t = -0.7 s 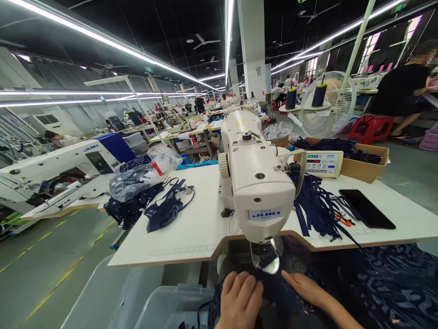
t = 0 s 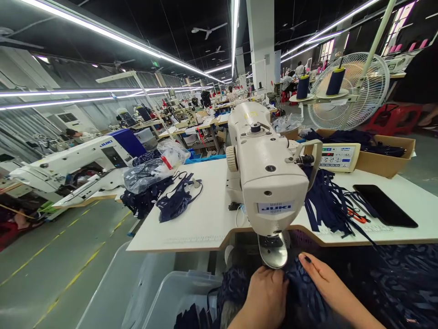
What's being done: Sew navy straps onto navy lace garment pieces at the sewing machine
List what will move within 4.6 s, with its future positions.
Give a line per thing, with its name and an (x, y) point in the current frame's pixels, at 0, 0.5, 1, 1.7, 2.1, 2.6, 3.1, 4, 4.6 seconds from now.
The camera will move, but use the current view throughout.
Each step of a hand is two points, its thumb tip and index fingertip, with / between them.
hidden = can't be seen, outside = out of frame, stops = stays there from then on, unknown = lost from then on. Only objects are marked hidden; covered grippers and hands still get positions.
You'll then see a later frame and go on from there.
navy lace garment piece: (296, 285) (301, 293) (287, 298) (285, 270) (288, 275) (289, 267) (290, 264) stops
left hand: (282, 284)/(285, 285) (291, 300)/(289, 287) (297, 307)/(290, 290) (272, 267)/(284, 256) (273, 265)/(283, 254) (271, 260)/(275, 243) (272, 258)/(275, 240) (270, 258)/(272, 239) (280, 256)/(275, 239)
right hand: (299, 257)/(297, 268) (292, 263)/(290, 273) (292, 299)/(282, 297) (285, 244)/(277, 240) (288, 246)/(281, 235) (281, 229)/(283, 230) (282, 228)/(281, 230) (281, 231)/(279, 233) (280, 230)/(278, 233)

